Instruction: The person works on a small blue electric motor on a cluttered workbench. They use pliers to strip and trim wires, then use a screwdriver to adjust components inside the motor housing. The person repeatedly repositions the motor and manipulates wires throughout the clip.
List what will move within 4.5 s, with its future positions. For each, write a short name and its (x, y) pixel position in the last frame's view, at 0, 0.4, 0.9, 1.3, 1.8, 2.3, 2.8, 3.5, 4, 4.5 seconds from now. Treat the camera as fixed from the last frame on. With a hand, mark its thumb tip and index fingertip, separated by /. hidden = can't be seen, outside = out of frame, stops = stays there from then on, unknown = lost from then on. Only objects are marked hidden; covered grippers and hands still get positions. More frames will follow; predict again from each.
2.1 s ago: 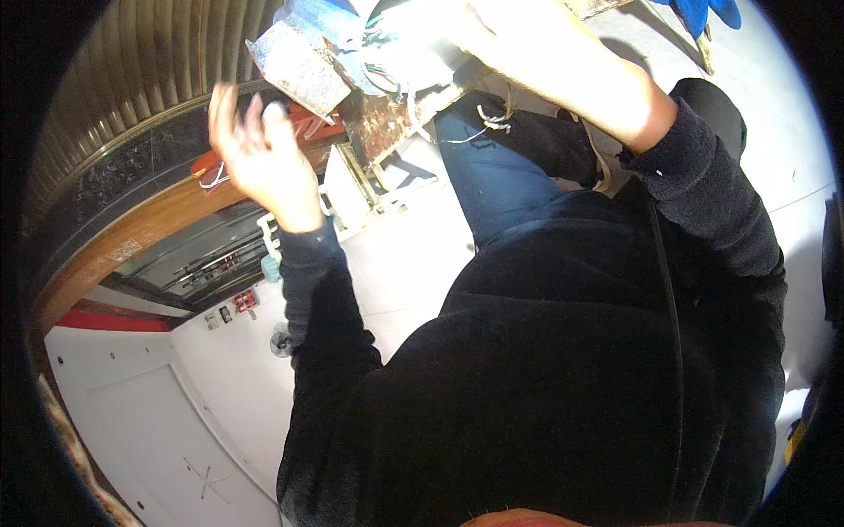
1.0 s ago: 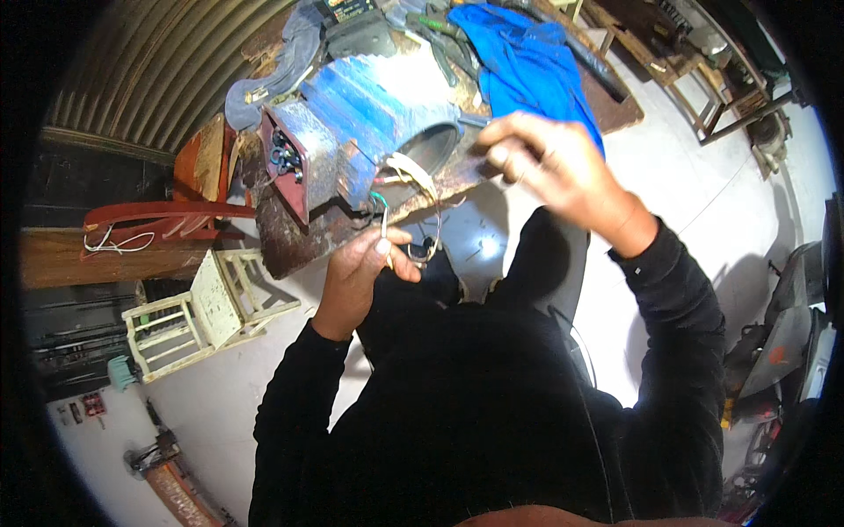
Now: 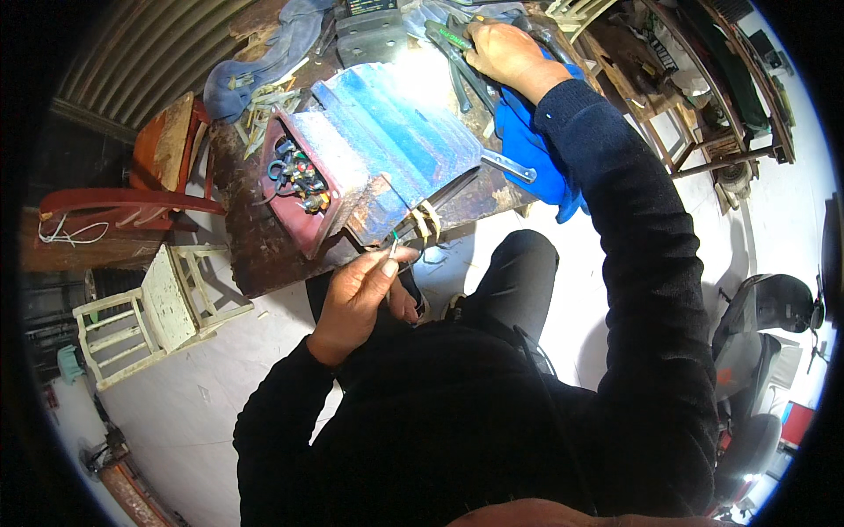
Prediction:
green-handled pliers: (455, 36) (477, 22) (508, 52) (547, 97) (617, 212) (573, 252) (467, 295) (452, 269) stops
wire piece with white sleeve: (392, 253) (391, 257) (394, 267) (392, 304) (397, 323) hidden hidden hidden hidden hidden
left hand: (392, 262)/(413, 262) (388, 257)/(410, 266) (392, 259)/(418, 269) (387, 259)/(417, 253) (385, 252)/(413, 253) (389, 275)/(415, 268) (390, 275)/(411, 271) (388, 272)/(413, 273) (387, 278)/(415, 276) (387, 284)/(412, 291)
right hand: (468, 51)/(473, 36) (487, 44)/(506, 38) (531, 51)/(544, 45) (579, 28)/(568, 16) (642, 166)/(620, 129) (573, 286)/(585, 252) (490, 331)/(474, 302) (474, 293)/(470, 260) (476, 288)/(472, 260) (473, 285)/(468, 256)

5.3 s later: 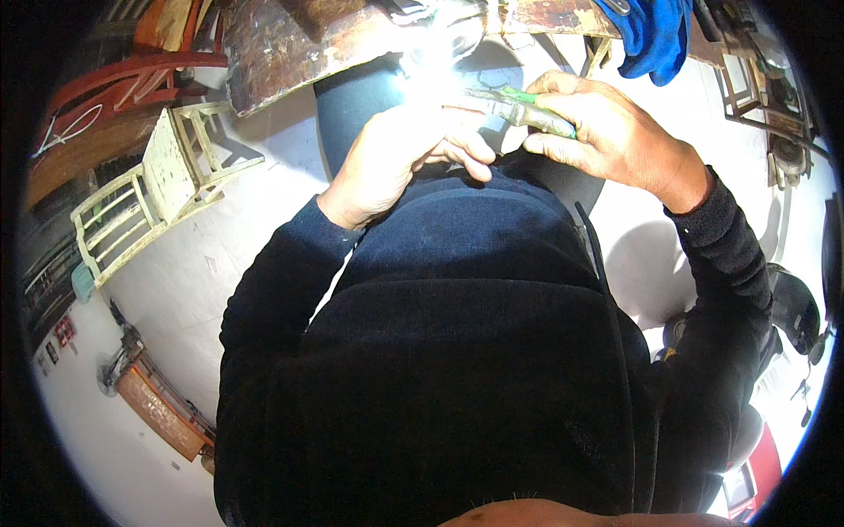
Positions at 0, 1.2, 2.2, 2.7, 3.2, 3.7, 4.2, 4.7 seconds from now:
green-handled pliers: (517, 111) (518, 107) (533, 35) (532, 60) (508, 44) (503, 43) (511, 46) (505, 35)
wire piece with white sleeve: hidden hidden (422, 126) (427, 121) (410, 147) (411, 151) (414, 160) (417, 171)
left hand: (440, 119)/(473, 120) (428, 87)/(440, 68) (430, 61)/(446, 83) (432, 68)/(458, 68) (437, 76)/(463, 69) (433, 69)/(452, 73) (437, 71)/(448, 65) (440, 79)/(465, 66)
right hand: (540, 137)/(538, 106) (550, 138)/(548, 104) (556, 79)/(544, 49) (556, 109)/(542, 66) (534, 78)/(501, 40) (520, 56)/(483, 25) (556, 72)/(520, 29) (523, 54)/(494, 21)

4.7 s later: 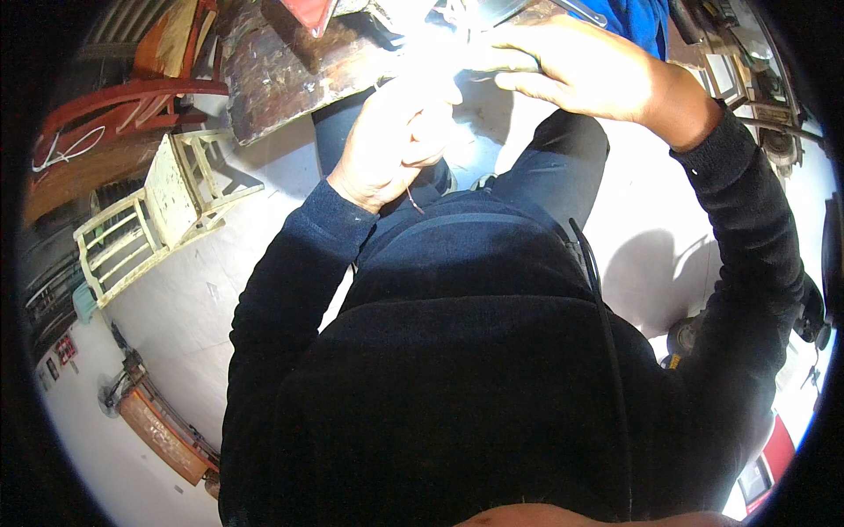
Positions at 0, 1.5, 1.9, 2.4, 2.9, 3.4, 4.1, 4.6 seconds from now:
blue electric motor: (415, 12) (415, 12) outside (420, 6) (410, 3) outside stops
green-handled pliers: (488, 59) (530, 135) (585, 228) (607, 150) (618, 137) (567, 135) (584, 123) (576, 133)
wire piece with white sleeve: (410, 195) (478, 148) (561, 214) (572, 126) (584, 98) (519, 128) (207, 17) (297, 38)
left hand: (428, 106)/(451, 93) (445, 75)/(453, 68) (412, 46)/(434, 22) (394, 70)/(443, 72) (409, 69)/(457, 77) (530, 124)/(534, 127) (219, 38)/(222, 37) (290, 45)/(280, 36)
right hand: (506, 77)/(476, 47) (534, 170)/(525, 127) (582, 261)/(583, 237) (585, 189)/(601, 152) (593, 177)/(609, 137) (577, 182)/(589, 124) (583, 165)/(577, 144) (576, 174)/(569, 151)

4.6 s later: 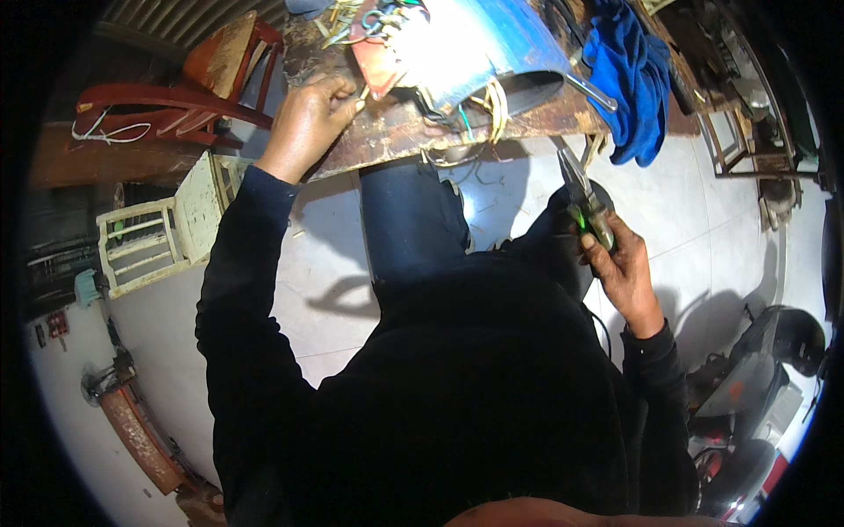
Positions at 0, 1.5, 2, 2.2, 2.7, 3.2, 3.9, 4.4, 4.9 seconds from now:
green-handled pliers: (587, 204) (562, 216) (522, 213) (521, 199) (502, 177) (527, 184) (491, 176) (494, 164) (496, 172)
left hand: (357, 100)/(348, 90) (479, 130)/(490, 120) (444, 137)/(451, 127) (439, 147)/(441, 135) (428, 149)/(427, 144) (429, 157)/(436, 156) (428, 161)/(441, 179) (429, 162)/(441, 181) (444, 163)/(457, 178)
right hand: (585, 238)/(581, 219) (562, 252)/(563, 239) (532, 254)/(532, 248) (533, 246)/(527, 233) (525, 216)/(514, 201) (545, 222)/(535, 205) (512, 210)/(506, 187) (506, 205)/(506, 176) (513, 207)/(513, 183)

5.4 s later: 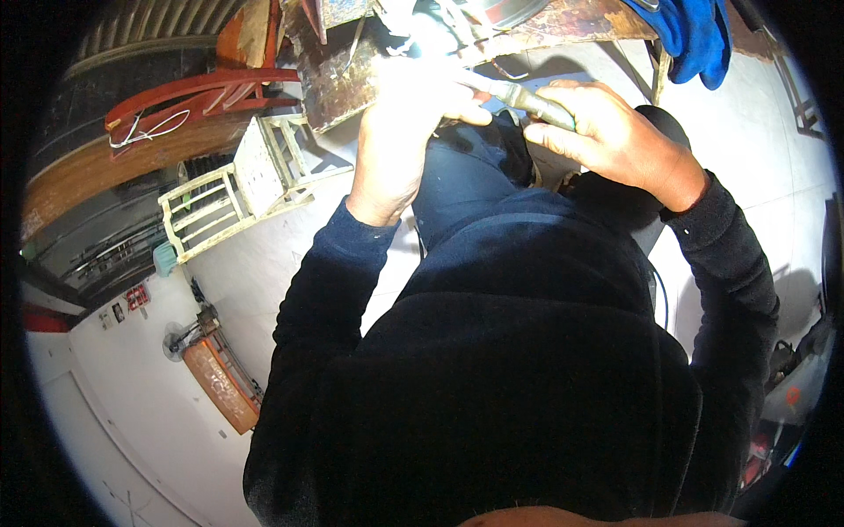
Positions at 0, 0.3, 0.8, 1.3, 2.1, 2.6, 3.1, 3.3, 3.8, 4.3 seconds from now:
blue electric motor: (429, 14) (429, 14) (429, 14) (430, 9) (424, 6) outside (424, 13) stops
green-handled pliers: (514, 95) (513, 95) (537, 118) (545, 129) (547, 159) (596, 155) (601, 116) (597, 109) (597, 96) (606, 105)
left hand: (442, 97)/(476, 118) (437, 96)/(469, 114) (435, 67)/(454, 50) (440, 63)/(451, 44) (465, 72)/(473, 70) (520, 75)/(540, 62) (524, 86)/(533, 93) (517, 81)/(527, 91) (527, 86)/(527, 83) (521, 88)/(533, 88)
right hand: (539, 142)/(539, 104) (536, 134)/(538, 99) (558, 160)/(556, 142) (550, 171)/(553, 156) (543, 200)/(560, 197) (589, 204)/(598, 185) (616, 164)/(623, 134) (615, 151)/(621, 117) (617, 141)/(628, 114) (614, 150)/(617, 122)

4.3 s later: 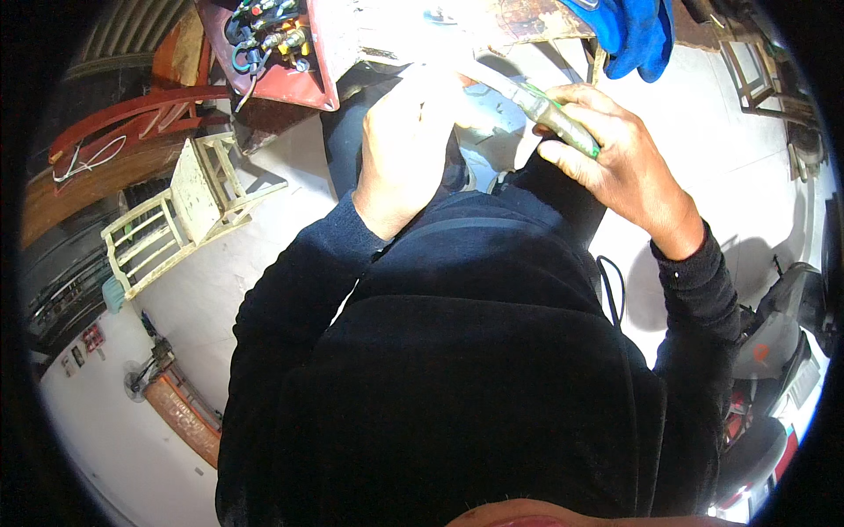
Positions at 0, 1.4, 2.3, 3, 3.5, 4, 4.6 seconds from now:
green-handled pliers: (538, 105) (394, 78) (396, 67) (398, 70) (399, 71) (398, 75) (395, 77)
left hand: (450, 96)/(462, 94) (324, 107)/(337, 95) (302, 113)/(319, 129) (311, 113)/(328, 106) (314, 104)/(329, 117) (311, 109)/(331, 111) (327, 114)/(335, 106)
right hand: (548, 150)/(550, 121) (430, 107)/(414, 63) (411, 92)/(406, 69) (434, 99)/(428, 55) (430, 101)/(416, 61) (422, 107)/(416, 78) (410, 109)/(405, 68)

